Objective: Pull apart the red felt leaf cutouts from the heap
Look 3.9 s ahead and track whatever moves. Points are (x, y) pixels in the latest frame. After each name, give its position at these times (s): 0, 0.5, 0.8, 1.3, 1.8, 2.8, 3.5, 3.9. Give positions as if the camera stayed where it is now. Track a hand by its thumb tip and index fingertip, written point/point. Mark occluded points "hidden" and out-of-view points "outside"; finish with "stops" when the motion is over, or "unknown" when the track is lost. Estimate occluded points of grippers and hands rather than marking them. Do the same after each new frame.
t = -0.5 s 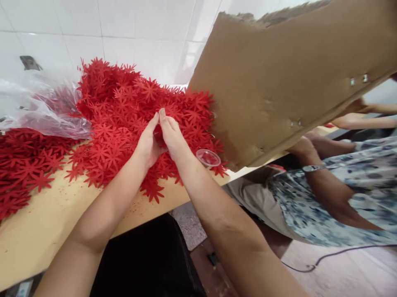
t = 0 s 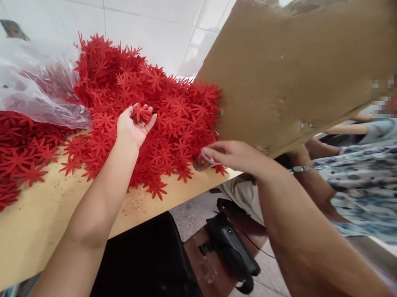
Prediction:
small stack of red felt leaf cutouts: (141, 114) (141, 114) (147, 114) (133, 107) (128, 108) (138, 110) (114, 107) (120, 106)
left hand: (133, 107)/(140, 103) (129, 107)/(139, 103) (130, 102)/(149, 100) (113, 97)/(135, 94) (116, 84)/(135, 97) (140, 108)/(137, 105) (111, 102)/(112, 103) (114, 105)/(113, 105)

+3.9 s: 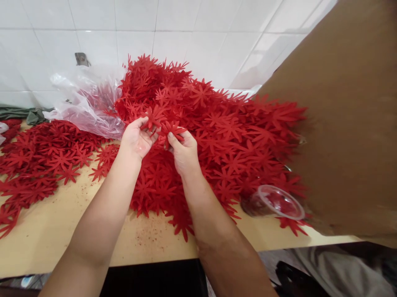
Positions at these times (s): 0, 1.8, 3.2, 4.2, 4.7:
small stack of red felt leaf cutouts: (155, 120) (166, 127) (174, 130) (162, 127) (171, 130)
left hand: (148, 119)/(147, 119) (167, 119)/(159, 118) (173, 132)/(166, 135) (154, 128)/(156, 124) (174, 125)/(163, 127)
right hand: (168, 132)/(170, 133) (176, 126)/(172, 143) (183, 125)/(182, 131) (178, 127)/(183, 134) (181, 125)/(179, 140)

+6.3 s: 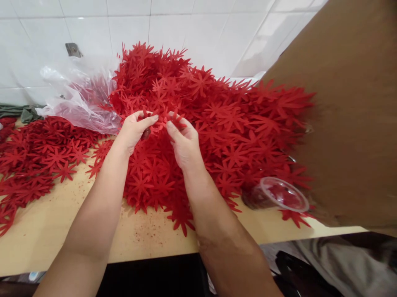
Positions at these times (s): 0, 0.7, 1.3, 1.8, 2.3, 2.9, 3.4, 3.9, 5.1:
small stack of red felt leaf cutouts: (155, 122) (163, 124) (154, 118) (163, 125) (170, 125) (166, 124) (163, 125) (160, 126) (162, 123)
left hand: (160, 117)/(153, 119) (163, 121)/(156, 121) (154, 110)/(146, 115) (160, 117)/(154, 120) (174, 129)/(167, 127) (170, 122)/(162, 125) unknown
right hand: (168, 121)/(169, 116) (179, 116)/(183, 121) (180, 117)/(177, 121) (176, 116)/(172, 132) (183, 115)/(172, 133) (175, 117)/(172, 137) (162, 128)/(173, 114) (160, 128)/(166, 115) (162, 128)/(168, 125)

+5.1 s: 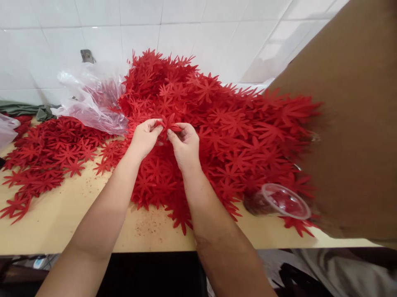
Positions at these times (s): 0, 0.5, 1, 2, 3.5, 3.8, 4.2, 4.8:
small stack of red felt leaf cutouts: (168, 125) (142, 145) (137, 147) (134, 154) (155, 188) (163, 183) (150, 180) (161, 190)
left hand: (163, 127)/(168, 122) (139, 150)/(141, 145) (133, 149)/(134, 140) (133, 161)/(128, 138) (150, 176)/(152, 190) (163, 182)/(159, 173) (149, 170)/(142, 170) (160, 196)/(157, 193)
right hand: (168, 130)/(173, 128) (165, 136)/(168, 131) (164, 139)/(165, 140) (168, 146)/(172, 159) (155, 180)/(157, 183) (169, 175)/(171, 193) (163, 184)/(166, 191) (169, 176)/(165, 184)

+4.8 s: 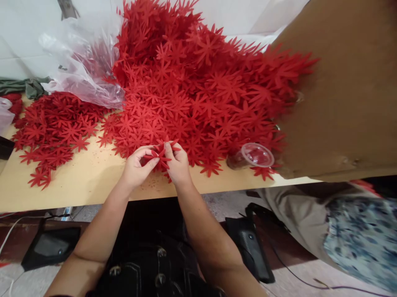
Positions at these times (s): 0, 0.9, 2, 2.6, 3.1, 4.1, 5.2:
small stack of red felt leaf cutouts: (159, 154) (150, 157) (141, 160) (144, 161) (143, 165) (141, 162) hidden
left hand: (159, 159)/(156, 158) (147, 156)/(141, 156) (141, 151)/(138, 160) (143, 159)/(139, 163) (143, 157)/(134, 167) (138, 160)/(134, 162) (83, 150)/(85, 141)
right hand: (166, 142)/(162, 150) (156, 149)/(160, 160) (140, 155)/(144, 152) (159, 135)/(162, 124) (141, 162)/(145, 161) (158, 146)/(161, 149) (147, 159)/(146, 149)

